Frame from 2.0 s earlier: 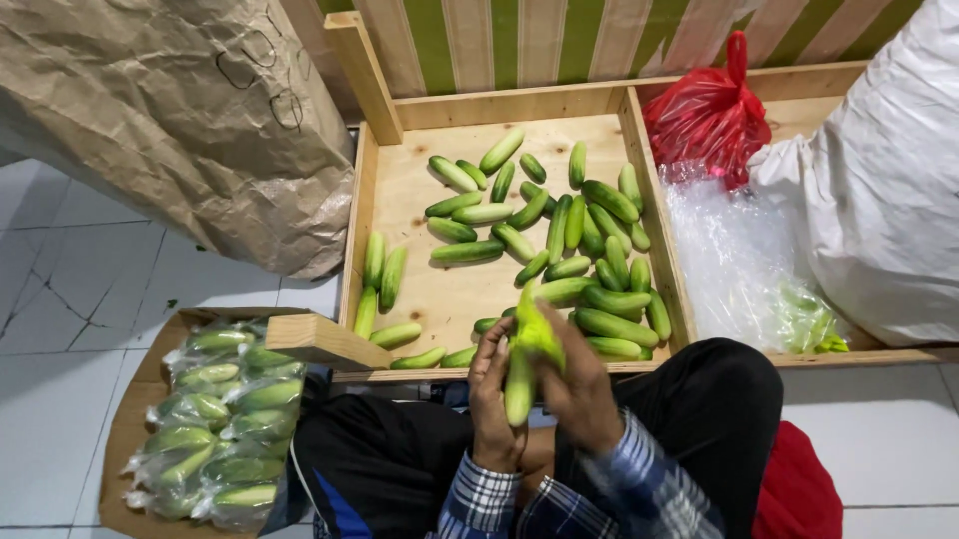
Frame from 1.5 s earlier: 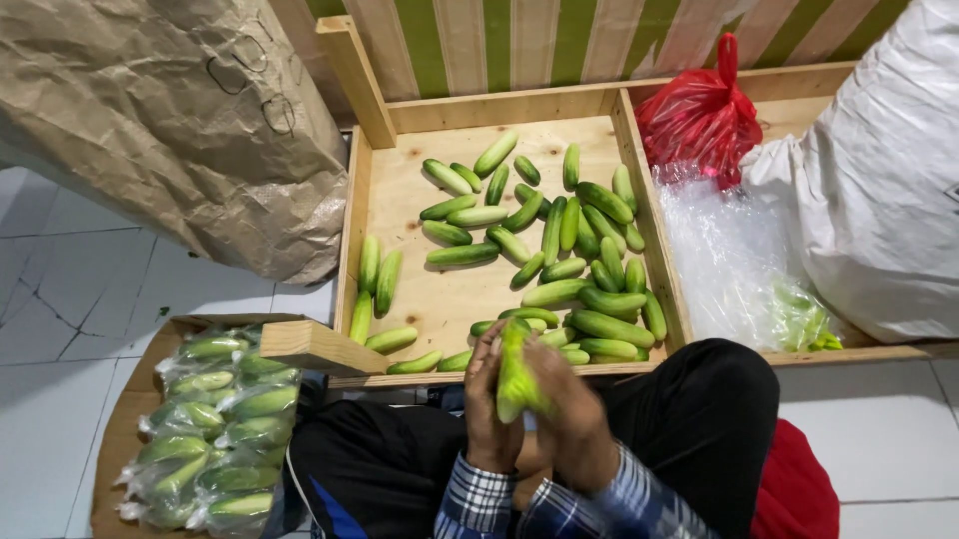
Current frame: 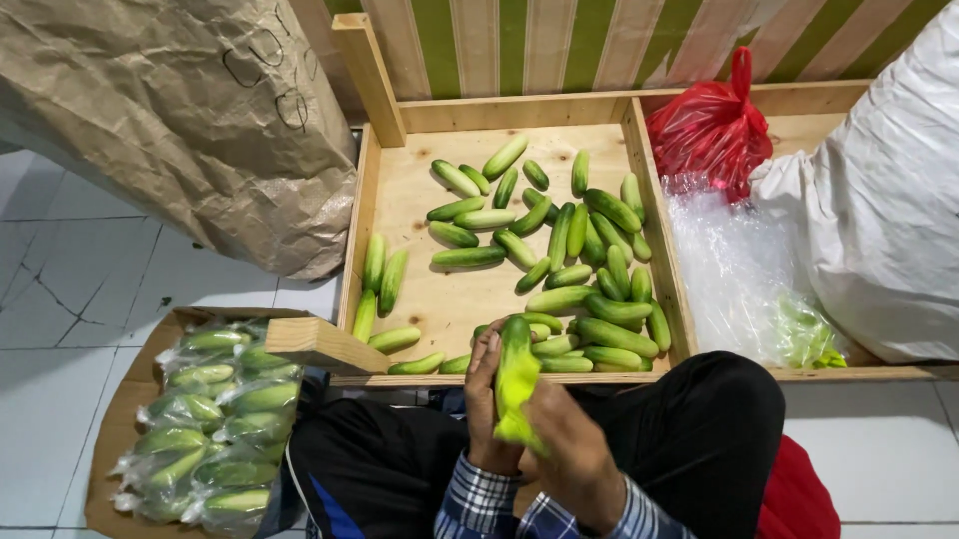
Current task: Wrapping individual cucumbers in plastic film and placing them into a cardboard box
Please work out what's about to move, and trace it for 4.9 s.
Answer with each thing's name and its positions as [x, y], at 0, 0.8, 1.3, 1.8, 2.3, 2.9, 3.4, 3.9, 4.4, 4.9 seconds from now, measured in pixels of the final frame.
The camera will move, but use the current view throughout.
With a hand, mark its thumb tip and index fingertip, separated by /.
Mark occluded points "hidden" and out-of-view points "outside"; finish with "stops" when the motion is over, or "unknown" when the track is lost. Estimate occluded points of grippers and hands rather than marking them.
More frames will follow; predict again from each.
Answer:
green cucumber: [514, 359] [530, 378] [527, 380] [533, 357] [512, 357] [506, 363] [500, 362] [494, 370] [482, 369] [506, 367]
neon yellow-green cloth: [518, 401] [558, 314] [557, 331] [539, 376] [531, 409] [546, 365] [540, 413] stops
left hand: [495, 341]/[511, 320] [510, 347]/[533, 327] [510, 346]/[527, 323] [516, 341]/[535, 334] [490, 332]/[513, 317] [483, 333]/[509, 327] [481, 332]/[503, 316] [476, 340]/[498, 327] [463, 341]/[487, 329] [488, 336]/[512, 320]
right hand: [512, 435]/[508, 406] [563, 347]/[569, 306] [556, 365]/[567, 324] [541, 401]/[545, 374] [530, 441]/[533, 410] [551, 371]/[565, 348] [569, 403]/[558, 371] [704, 284]/[694, 269] [727, 289]/[721, 284] [712, 248]/[710, 233]

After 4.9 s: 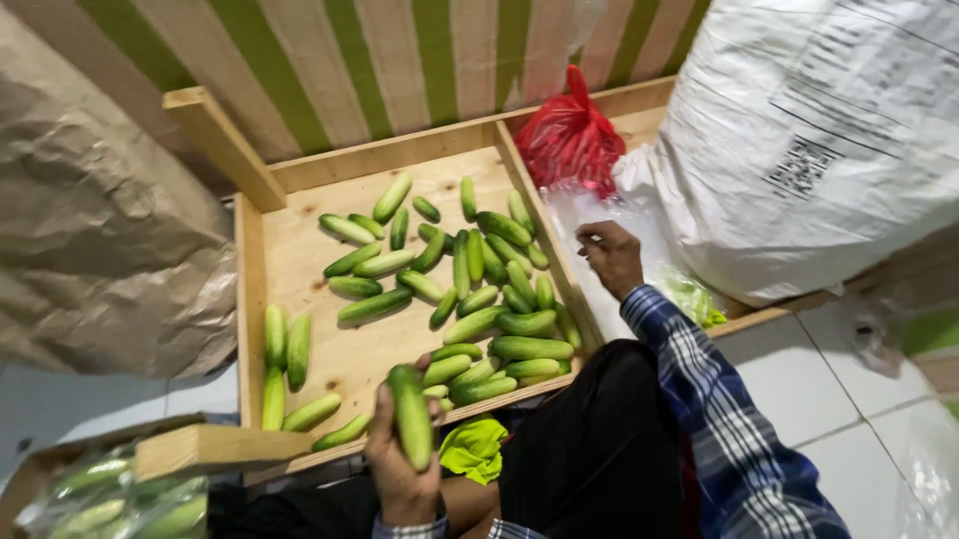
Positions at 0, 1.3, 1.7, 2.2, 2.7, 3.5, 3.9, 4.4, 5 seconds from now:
green cucumber: [411, 416] [437, 338] [436, 303] [450, 298] [453, 311] [450, 327] [458, 326] [481, 325] [455, 340]
small clear plastic bag: [590, 277] [370, 333] [396, 341] [388, 339] [411, 357] [442, 376] [449, 371] [463, 362] [446, 370]
left hand: [384, 390]/[408, 366] [372, 354]/[355, 335] [400, 356]/[384, 329] [378, 347]/[370, 356] [387, 354]/[392, 354] [410, 356]/[422, 371] [410, 354]/[418, 359] [430, 348]/[432, 353] [411, 351]/[415, 354]
right hand: [587, 246]/[580, 233] [454, 302]/[436, 304] [398, 333]/[401, 294] [414, 325]/[417, 300] [426, 337]/[419, 316] [437, 318]/[431, 273] [440, 334]/[439, 285] [459, 323]/[456, 299] [435, 342]/[430, 319]

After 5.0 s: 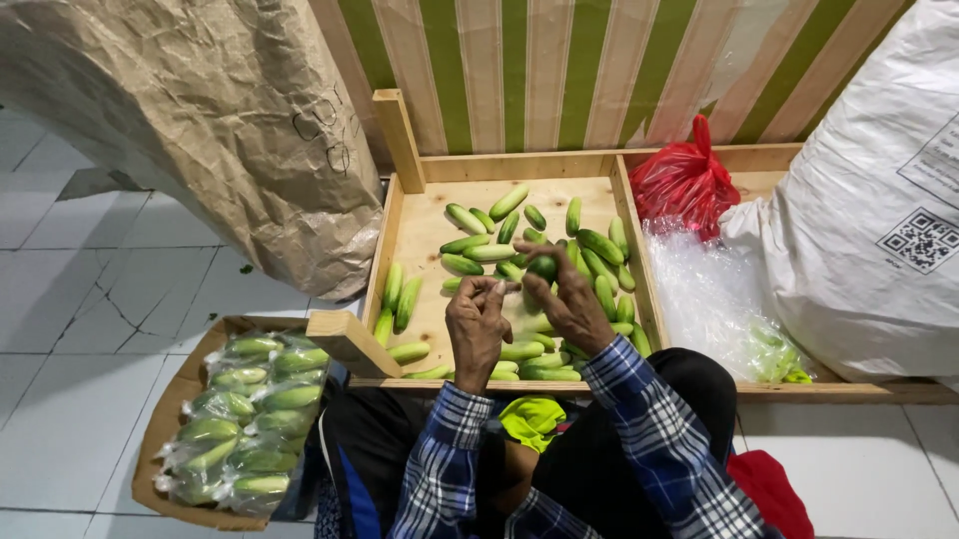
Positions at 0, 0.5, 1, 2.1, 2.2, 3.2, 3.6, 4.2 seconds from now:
green cucumber: [538, 280] [520, 301] [503, 305] [515, 308] [510, 309] [511, 318] stops
small clear plastic bag: [524, 304] [513, 303] [499, 302] [515, 302] [513, 303] [513, 309] stops
left hand: [501, 284]/[503, 289] [490, 280]/[489, 285] [483, 279]/[481, 283] [503, 289]/[501, 287] [504, 289]/[502, 286] [500, 292]/[497, 292] [514, 299]/[507, 288] [506, 290]/[508, 288]
right hand: [523, 276]/[524, 260] [518, 313]/[507, 287] [519, 313]/[490, 280] [532, 292]/[536, 258] [527, 302]/[532, 257] [538, 280]/[536, 273] [528, 284]/[526, 278] [519, 290]/[520, 282]

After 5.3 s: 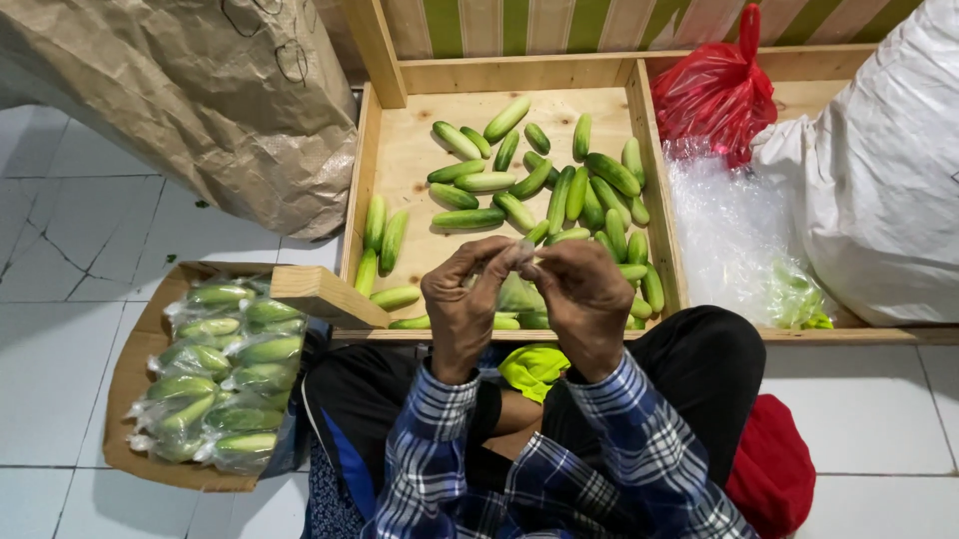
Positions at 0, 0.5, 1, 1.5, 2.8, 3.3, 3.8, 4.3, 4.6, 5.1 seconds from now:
green cucumber: [520, 295] [528, 298] [526, 304] [527, 288] [550, 334] [528, 327] [520, 330] [512, 333] [504, 359] [502, 367]
small clear plastic bag: [520, 286] [528, 281] [531, 280] [527, 278] [551, 319] [531, 311] [518, 294] [511, 327] [505, 344] [503, 354]
left hand: [527, 248]/[527, 244] [535, 260]/[518, 236] [530, 257]/[525, 245] [533, 259]/[528, 249] [553, 281]/[539, 273] [532, 282]/[525, 275] [526, 296]/[523, 294] [513, 302]/[519, 281] [505, 291]/[517, 312] [503, 296]/[513, 316]
right hand: [530, 266]/[541, 249] [541, 245]/[553, 244] [549, 247]/[553, 249] [541, 254]/[538, 247] [553, 287]/[551, 274] [539, 288]/[533, 271] [516, 295]/[513, 287] [511, 290]/[505, 285] [517, 285]/[504, 288] [515, 299]/[511, 290]

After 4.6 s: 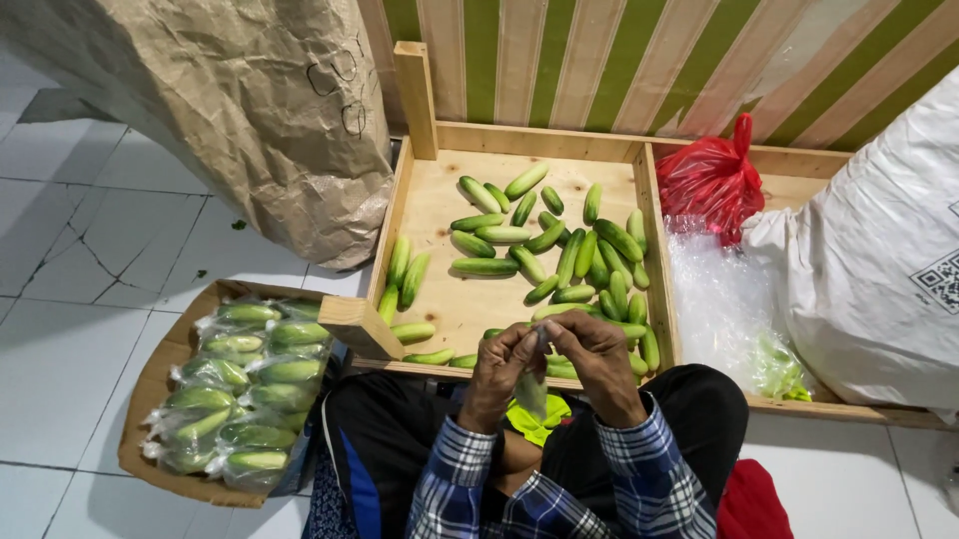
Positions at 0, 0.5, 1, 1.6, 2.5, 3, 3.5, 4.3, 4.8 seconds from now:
green cucumber: [530, 394] [527, 401] [533, 413] [529, 401] [529, 332] [503, 349] [509, 352] stops
small clear plastic bag: [532, 380] [528, 389] [534, 401] [531, 389] [527, 334] [506, 355] [510, 359] [519, 349] [513, 349]
left hand: [534, 331]/[543, 352] [532, 336]/[540, 355] [543, 341]/[549, 354] [534, 339]/[537, 343] [522, 353]/[531, 354] [494, 362]/[501, 368] [499, 371]/[501, 367] [507, 367]/[514, 333] [502, 347]/[491, 330]
right hand: [550, 327]/[538, 328] [545, 339]/[541, 331] [564, 331]/[546, 324] [548, 346]/[539, 327] [523, 350]/[522, 342] [551, 388]/[544, 382] [530, 400]/[523, 394] [528, 361]/[523, 356] [528, 339]/[523, 325]

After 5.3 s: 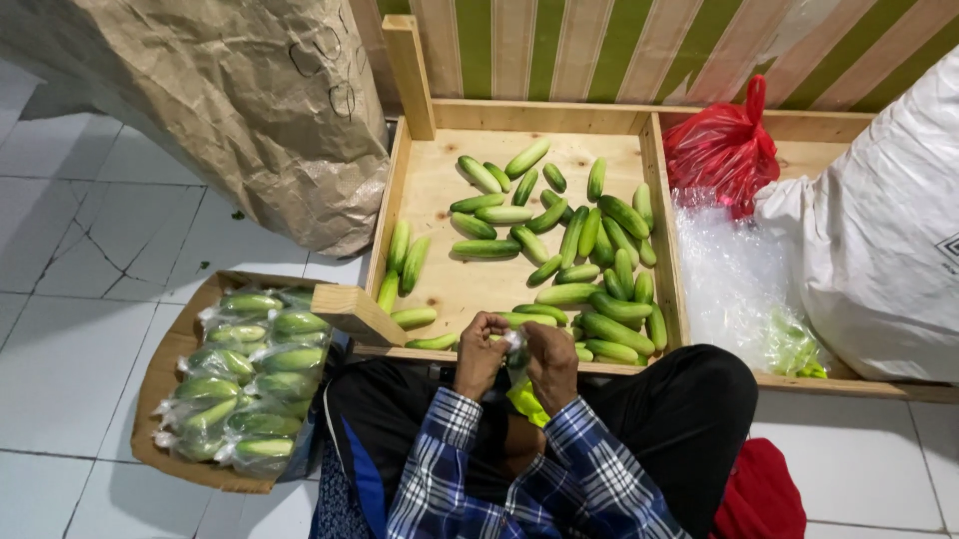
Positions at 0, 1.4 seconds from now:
right hand: [532, 336]/[527, 323] [526, 354]/[524, 344]

